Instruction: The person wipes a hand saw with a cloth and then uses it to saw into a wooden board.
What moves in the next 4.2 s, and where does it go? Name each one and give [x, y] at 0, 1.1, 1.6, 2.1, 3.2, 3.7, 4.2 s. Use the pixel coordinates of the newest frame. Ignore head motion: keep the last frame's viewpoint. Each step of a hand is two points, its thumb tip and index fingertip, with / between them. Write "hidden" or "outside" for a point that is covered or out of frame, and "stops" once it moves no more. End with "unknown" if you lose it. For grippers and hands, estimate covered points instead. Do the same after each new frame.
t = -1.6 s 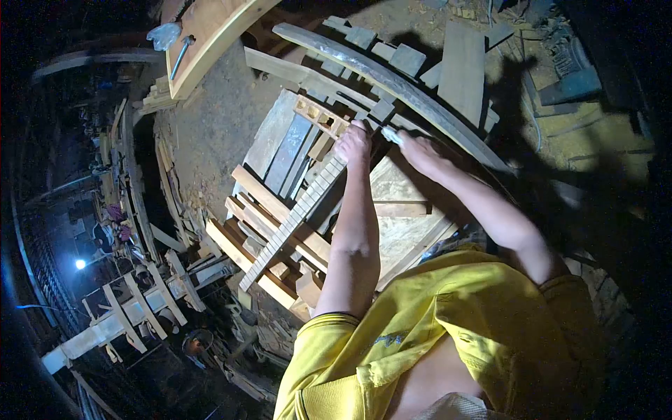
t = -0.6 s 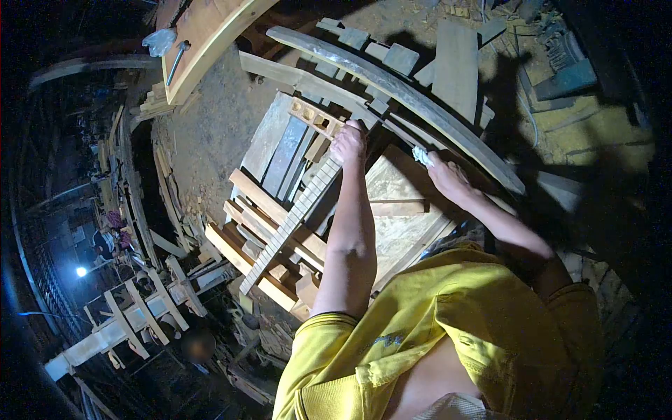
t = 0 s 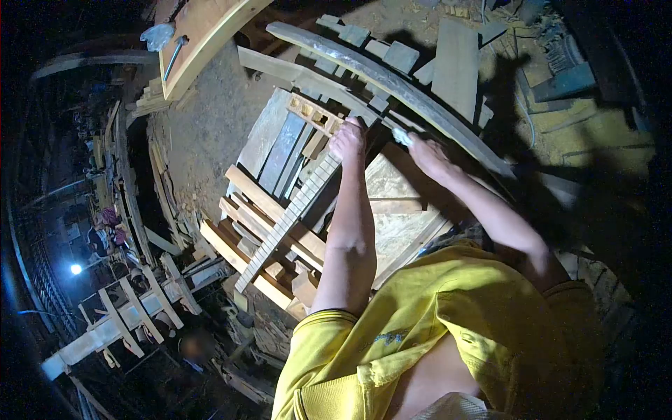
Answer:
hand saw with white cloth wrap: [397, 132] [396, 129] [402, 135] [405, 139] [385, 122] stops
right hand: [410, 141]/[414, 143] [410, 137]/[410, 133] [418, 148]/[417, 146] [417, 146]/[422, 150] [398, 129]/[402, 140] [401, 133]/[408, 134] [404, 137]/[405, 133]

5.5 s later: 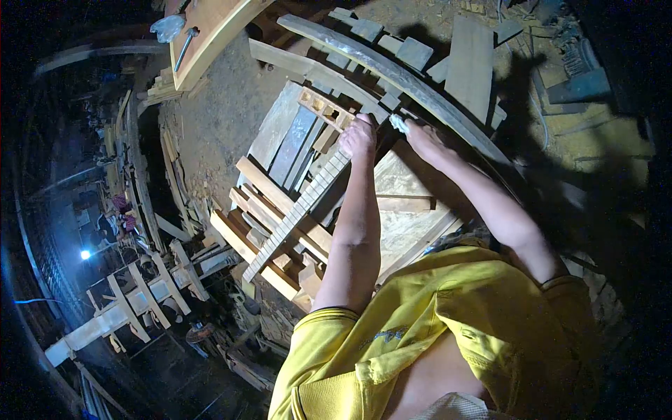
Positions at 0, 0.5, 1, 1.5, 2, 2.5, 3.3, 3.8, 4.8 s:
hand saw with white cloth wrap: [395, 120] [394, 119] [426, 129] [427, 138] [426, 135] [422, 132] [422, 132] [418, 132] [422, 119]
right hand: [411, 126]/[412, 128] [405, 132]/[417, 130] [436, 144]/[437, 131] [438, 153]/[439, 140] [435, 148]/[435, 142] [432, 145]/[431, 137] [431, 146]/[430, 137] [425, 147]/[428, 141] [429, 135]/[429, 136]

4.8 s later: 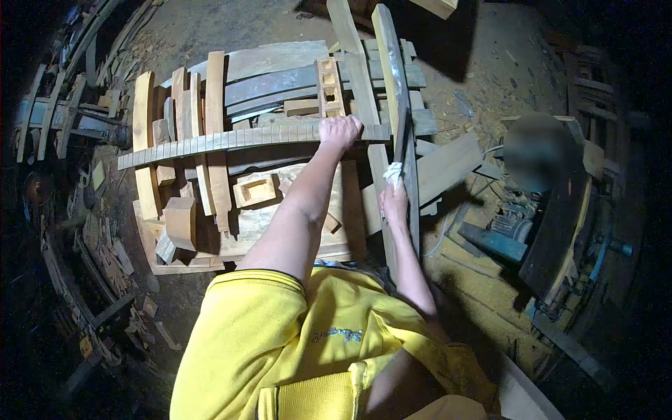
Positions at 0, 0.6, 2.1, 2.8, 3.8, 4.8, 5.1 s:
hand saw with white cloth wrap: [396, 166] [380, 171] [352, 178] [343, 148] [345, 140] [348, 144] [342, 161]
curved wooden board with cross lines: [252, 136] [253, 136] [240, 140] [244, 136] [238, 137] stops
left hand: [351, 122]/[347, 129] [351, 122]/[347, 128] [291, 152]/[278, 126] [286, 136]/[283, 127] [291, 144]/[283, 126] stops
right hand: [391, 181]/[388, 181] [377, 186]/[381, 187] [350, 197]/[355, 195] [340, 166]/[348, 164] [342, 157]/[349, 155] [344, 163]/[350, 162] [339, 178]/[346, 176]

